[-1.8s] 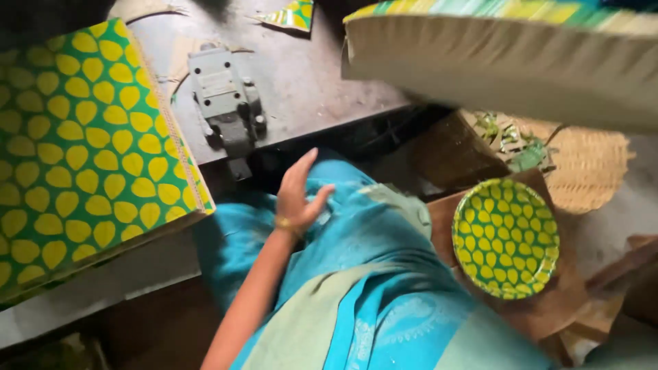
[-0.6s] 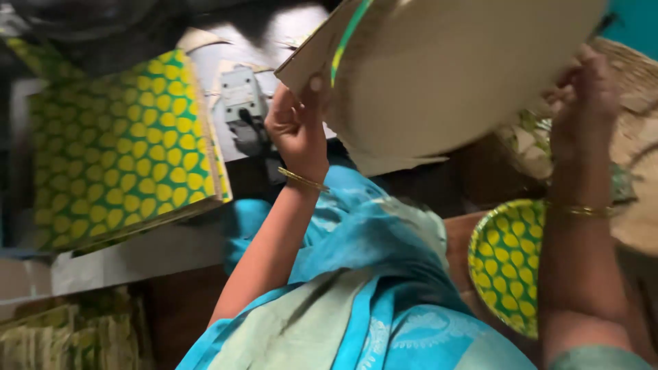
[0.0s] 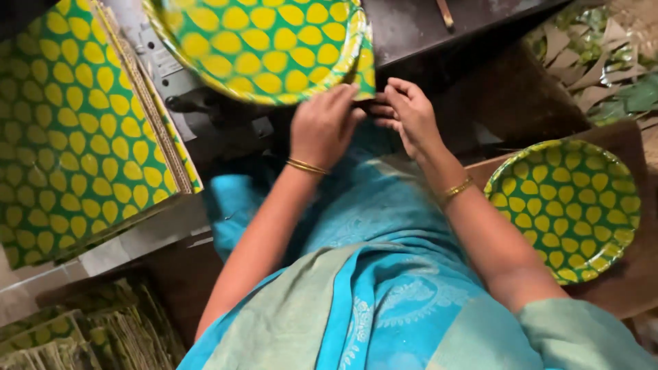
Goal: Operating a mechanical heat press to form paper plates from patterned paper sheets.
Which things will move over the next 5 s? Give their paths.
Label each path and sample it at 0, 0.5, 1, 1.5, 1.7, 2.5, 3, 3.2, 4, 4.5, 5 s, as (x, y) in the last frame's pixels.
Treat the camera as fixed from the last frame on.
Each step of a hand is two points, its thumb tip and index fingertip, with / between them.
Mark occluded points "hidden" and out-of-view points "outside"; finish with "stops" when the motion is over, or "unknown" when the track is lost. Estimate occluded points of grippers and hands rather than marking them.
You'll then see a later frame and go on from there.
green and yellow leaf-patterned paper plate: (257, 31) (286, 35) (298, 45) (304, 42) (306, 42) (397, 47) (588, 167) (560, 176) (536, 209) hidden hidden
square leaf-patterned paper sheet: (77, 139) (77, 139) (77, 139) (77, 139) (77, 139) (77, 139) (77, 139) (77, 139) (90, 159) (75, 232) (13, 36)
patterned paper corner scrap: (365, 72) (367, 90) (367, 108) (375, 114) (400, 84) hidden hidden hidden hidden hidden hidden
left hand: (359, 114)/(355, 89) (352, 129)/(349, 110) (345, 95)/(343, 72) (343, 103)/(344, 73) (342, 104)/(344, 74) (360, 139)/(372, 132) (402, 177)/(424, 158) (344, 160)/(350, 140) (189, 194)/(184, 178) outside (182, 254)/(166, 258)
right hand: (390, 91)/(388, 83) (350, 91)/(344, 96) (387, 74)/(371, 76) (374, 103)/(371, 88) (402, 99)/(399, 86) (555, 64)/(594, 41) outside (615, 212)/(631, 219) (432, 122)/(447, 86) (208, 131)/(156, 85) (145, 10)/(123, 9)

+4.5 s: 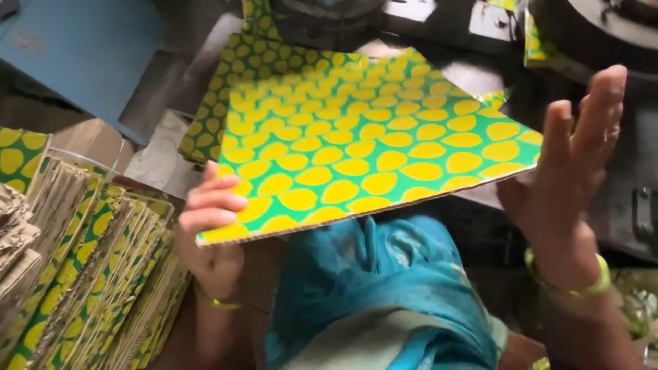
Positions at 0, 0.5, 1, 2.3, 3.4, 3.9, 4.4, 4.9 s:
square leaf-patterned paper sheet: (360, 144) (344, 2) outside outside stops
black valve lever: (425, 134) (425, 134) (425, 134) (425, 134) (379, 164) stops
left hand: (234, 223)/(228, 210) (257, 206)/(243, 200) (274, 216)/(261, 204) (269, 217)/(262, 209) stops
right hand: (490, 149)/(540, 108) (452, 50)/(441, 40) outside (379, 102)/(364, 116) (365, 178)/(345, 170) (365, 180)/(344, 171) stops

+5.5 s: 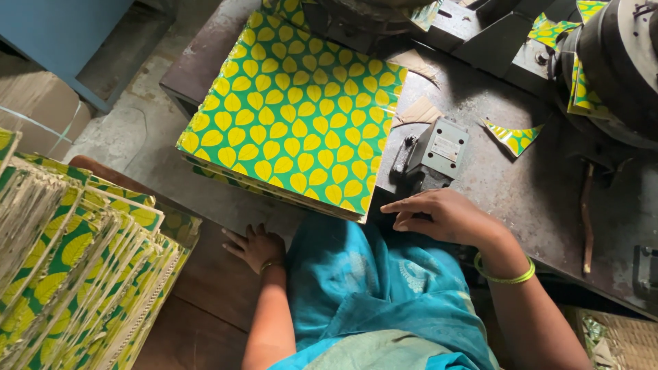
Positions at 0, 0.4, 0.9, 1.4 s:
black valve lever: (422, 216) (441, 181) (497, 201) (497, 201)
left hand: (270, 234)/(263, 226) (274, 225)/(261, 217) (270, 221)/(275, 219) (448, 271)/(447, 253)
right hand: (403, 228)/(382, 210) (423, 212)/(407, 192) (573, 177)/(574, 165) outside

